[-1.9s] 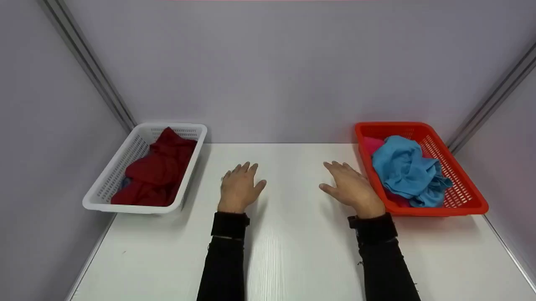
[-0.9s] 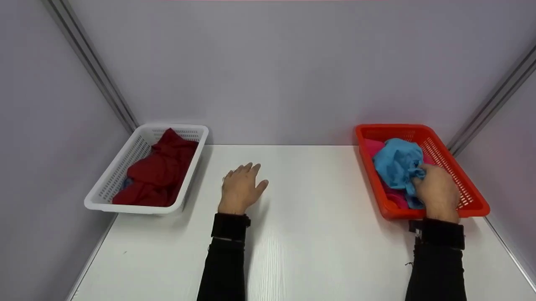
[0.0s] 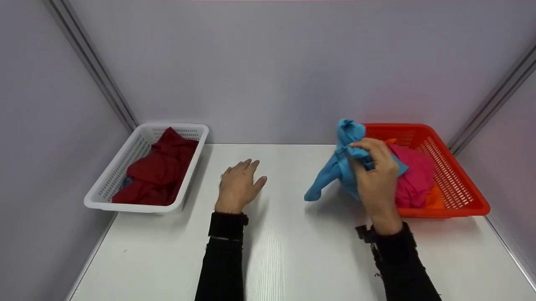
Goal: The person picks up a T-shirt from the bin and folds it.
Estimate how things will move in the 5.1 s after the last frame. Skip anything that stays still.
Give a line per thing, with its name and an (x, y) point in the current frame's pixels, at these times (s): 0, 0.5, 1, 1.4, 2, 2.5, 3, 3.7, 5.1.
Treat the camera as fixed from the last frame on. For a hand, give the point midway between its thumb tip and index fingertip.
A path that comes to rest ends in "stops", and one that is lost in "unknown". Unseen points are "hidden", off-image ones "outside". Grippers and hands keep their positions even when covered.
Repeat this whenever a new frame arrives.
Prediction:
blue T-shirt: (348, 164) (318, 189) (313, 196) (295, 189) (293, 191) (297, 195) (292, 194) (283, 205) (286, 186)
left hand: (260, 170) (260, 171) (288, 195) (276, 166) (243, 161) (282, 185) (292, 208) (259, 211) (254, 195)
right hand: (349, 150) (282, 197) (311, 184) (306, 192) (332, 167) (315, 195) (326, 193) (337, 165) (319, 190)

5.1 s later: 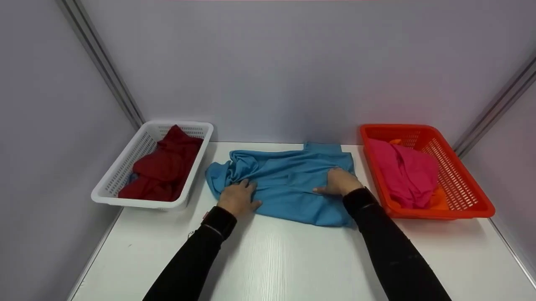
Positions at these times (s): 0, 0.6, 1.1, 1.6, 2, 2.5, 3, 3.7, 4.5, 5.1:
blue T-shirt: (289, 184) (286, 184) (285, 183) (290, 189) (290, 192) (294, 188) (296, 191) (292, 192) (293, 195) (288, 197)
left hand: (257, 193) (251, 193) (249, 185) (248, 189) (243, 193) (300, 225) (287, 206) (228, 207) (271, 190) (253, 175)
right hand: (322, 189) (324, 178) (305, 190) unknown

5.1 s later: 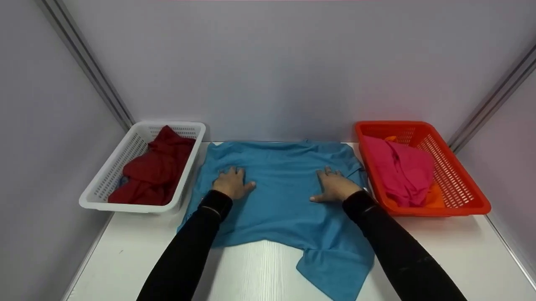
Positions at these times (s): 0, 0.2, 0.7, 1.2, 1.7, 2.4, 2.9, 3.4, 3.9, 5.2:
blue T-shirt: (283, 197) (283, 197) (284, 197) (281, 188) (281, 184) (281, 184) (282, 183) (280, 174) (282, 178) (282, 183)
left hand: (247, 176) (244, 174) (249, 189) (246, 198) (245, 194) (216, 225) (214, 214) (212, 194) (204, 200) (207, 192)

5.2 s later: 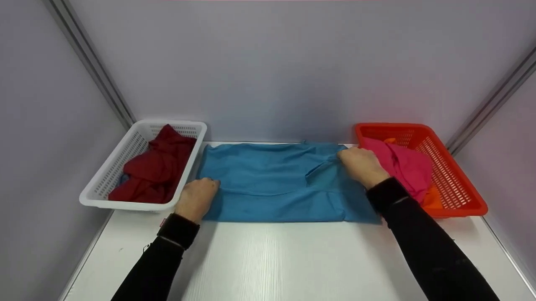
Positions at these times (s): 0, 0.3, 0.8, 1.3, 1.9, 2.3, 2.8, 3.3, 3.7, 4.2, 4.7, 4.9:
blue T-shirt: (282, 183) (283, 182) (281, 182) (280, 182) (279, 201) (280, 204) (279, 204) (281, 205) (282, 213) (283, 213) (284, 211) (285, 207)
left hand: (208, 191) (211, 190) (217, 188) (248, 196) (248, 214) (256, 203) (262, 203) (248, 184) (244, 185) (225, 170) (220, 166) (219, 161)
right hand: (344, 168) (341, 166) (328, 162) (306, 188) (311, 206) (311, 181) (315, 160) (311, 170) (315, 173) (326, 159) (336, 154) (339, 148)

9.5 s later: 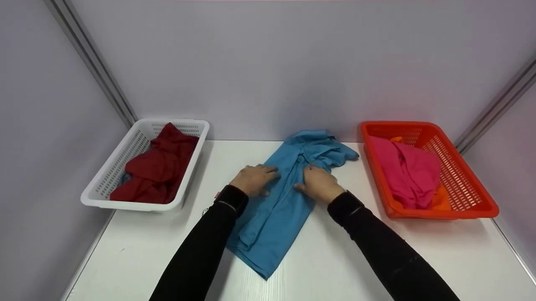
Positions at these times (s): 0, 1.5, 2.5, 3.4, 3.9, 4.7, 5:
blue T-shirt: (286, 197) (293, 201) (292, 190) (297, 193) (297, 189) stops
left hand: (272, 186) (263, 219) (277, 226) (282, 184) (274, 172) (275, 221) (273, 216)
right hand: (300, 178) (322, 218) (314, 221) (317, 184) (318, 174) (308, 221) (308, 218)

